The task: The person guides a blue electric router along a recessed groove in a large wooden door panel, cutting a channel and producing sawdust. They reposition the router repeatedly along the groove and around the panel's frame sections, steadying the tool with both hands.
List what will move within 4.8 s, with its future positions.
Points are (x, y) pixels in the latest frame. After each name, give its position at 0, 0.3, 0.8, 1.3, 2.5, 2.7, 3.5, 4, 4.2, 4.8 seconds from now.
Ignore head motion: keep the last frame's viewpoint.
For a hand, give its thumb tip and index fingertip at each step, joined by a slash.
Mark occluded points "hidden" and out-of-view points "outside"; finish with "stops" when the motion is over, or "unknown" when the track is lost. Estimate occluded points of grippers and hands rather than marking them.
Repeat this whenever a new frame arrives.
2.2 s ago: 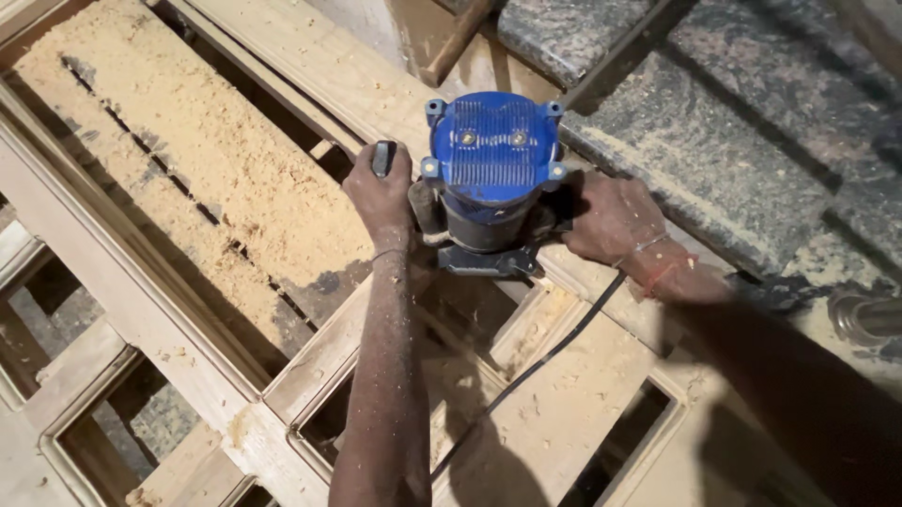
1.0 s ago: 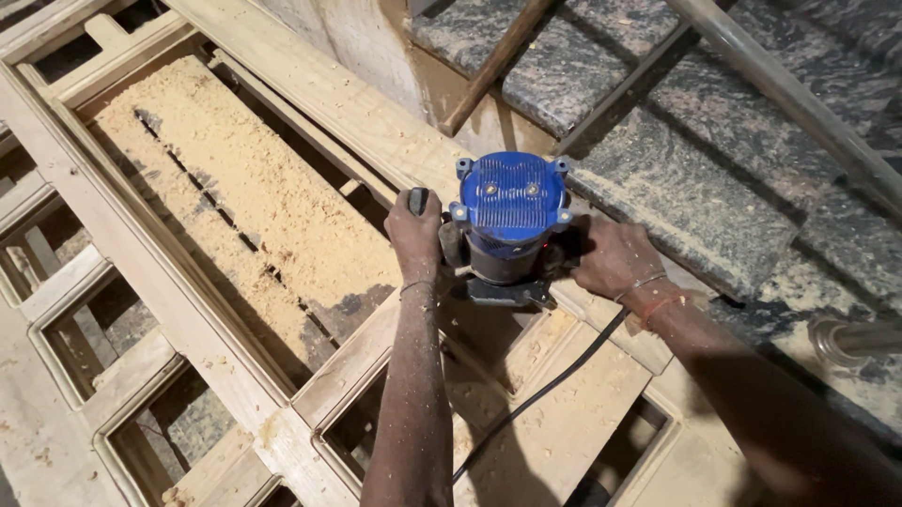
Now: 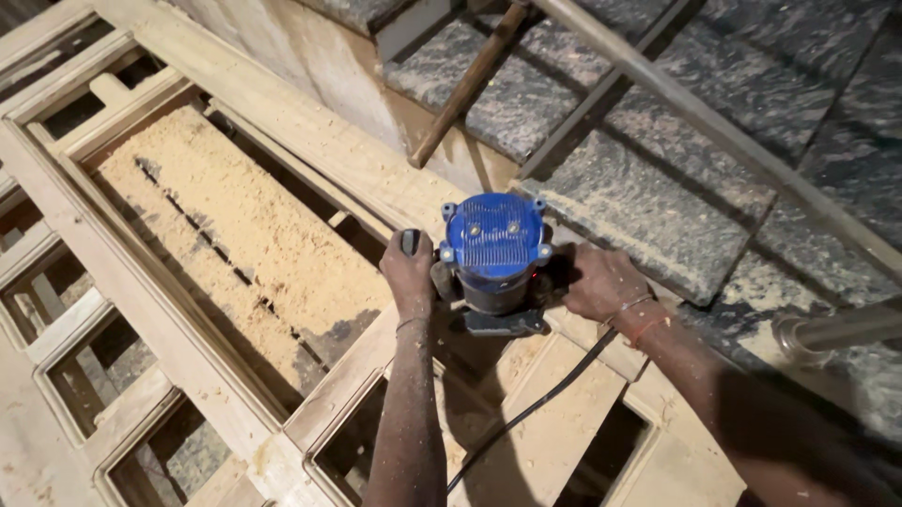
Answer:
blue electric router: (493, 265) (507, 275) (542, 304) (574, 331) (583, 404) (574, 431) outside (534, 482) (525, 450) (478, 395)
left hand: (425, 229)/(416, 235) (436, 237)/(427, 244) (464, 262)/(453, 270) (493, 287)/(483, 291) (497, 359)/(482, 363) (487, 383)/(471, 390) (433, 476)/(422, 483) (427, 453)/(414, 461) (420, 444)/(416, 453) (387, 396)/(384, 405)
right hand: (577, 287)/(574, 269) (594, 294)/(583, 271) (633, 329)/(621, 303) (667, 361)/(652, 329) (665, 430)/(671, 413) (660, 463)/(665, 432) outside/(640, 497) (623, 502)/(621, 442) (620, 446)/(600, 382) (563, 373)/(548, 330)

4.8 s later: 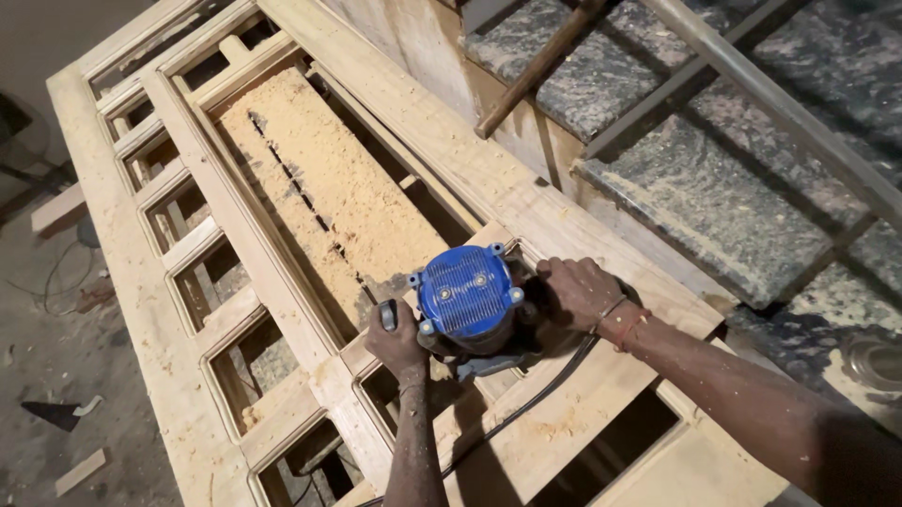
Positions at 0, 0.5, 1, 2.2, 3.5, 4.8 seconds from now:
blue electric router: (469, 311) (445, 275) (450, 266) (511, 205) (557, 247) (399, 320)
left hand: (400, 297)/(397, 305) (376, 265)/(377, 272) (380, 252)/(383, 257) (446, 176)/(440, 183) (488, 197)/(480, 200) (282, 293)/(286, 297)
right hand: (542, 308)/(538, 272) (516, 270)/(506, 237) (521, 269)/(515, 236) (584, 229)/(581, 205) (637, 281)/(641, 255) (472, 352)/(471, 319)

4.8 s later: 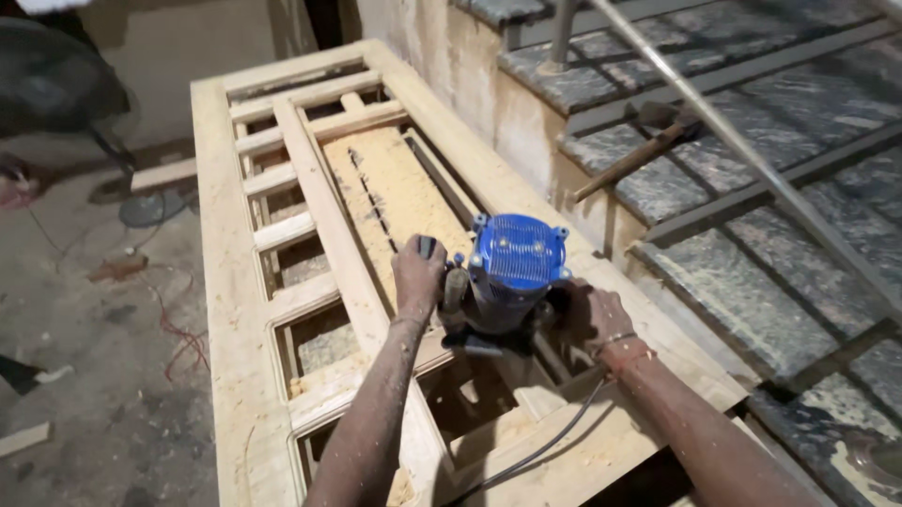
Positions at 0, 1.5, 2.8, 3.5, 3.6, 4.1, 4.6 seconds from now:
blue electric router: (507, 282) (477, 259) (476, 272) (475, 275) (475, 276) (474, 279) (471, 283)
left hand: (441, 240)/(435, 247) (434, 228)/(427, 233) (424, 239)/(419, 244) (426, 241)/(420, 248) (427, 242)/(420, 249) (423, 247)/(417, 253) (419, 251)/(413, 257)
right hand: (552, 317)/(553, 298) (524, 292)/(529, 276) (512, 304)/(521, 288) (515, 305)/(524, 287) (516, 305)/(523, 288) (514, 308)/(520, 297) (510, 308)/(514, 300)

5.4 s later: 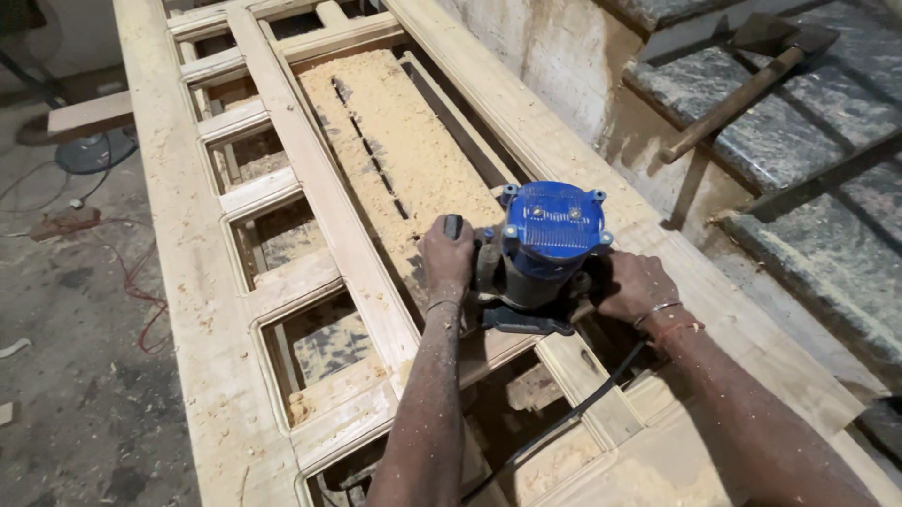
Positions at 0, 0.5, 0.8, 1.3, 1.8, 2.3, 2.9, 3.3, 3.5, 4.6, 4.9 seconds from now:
blue electric router: (541, 256) (540, 269) (534, 274) (519, 289) (513, 293) (505, 299) (492, 307) (483, 312) (481, 314) (458, 330) (454, 334)
left hand: (472, 217)/(461, 221) (469, 224)/(458, 230) (465, 231)/(454, 235) (446, 246)/(438, 252) (440, 254)/(432, 259) (431, 260)/(420, 263) (413, 269)/(405, 273) (404, 274)/(397, 282) (402, 276)/(394, 284) (379, 288)/(373, 298) (374, 291)/(365, 301)
right hand: (597, 293)/(605, 281) (587, 307)/(598, 292) (578, 309)/(588, 292) (573, 320)/(581, 308) (570, 321)/(583, 314) (567, 335)/(574, 316) (552, 336)/(558, 320) (540, 342)/(549, 322) (541, 351)/(546, 319) (517, 364)/(519, 334) (514, 373)/(509, 334)

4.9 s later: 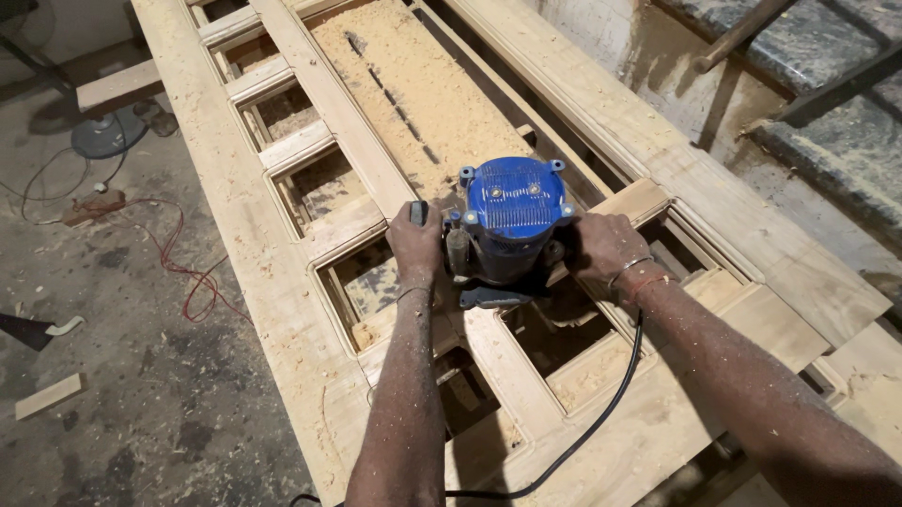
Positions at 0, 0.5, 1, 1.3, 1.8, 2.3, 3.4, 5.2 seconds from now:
blue electric router: (510, 231) (498, 240) (492, 245) (485, 248) (484, 251) (472, 256) (539, 212) hidden
left hand: (438, 192)/(428, 205) (429, 203)/(419, 213) (423, 208)/(416, 217) (420, 209)/(411, 219) (419, 208)/(409, 217) (416, 205)/(407, 213) (477, 171)/(466, 179) unknown
right hand: (565, 265)/(559, 231) (559, 281)/(560, 236) (553, 283)/(557, 247) (545, 284)/(560, 256) (554, 287)/(561, 267) (547, 299)/(558, 280) (598, 249)/(611, 238) unknown

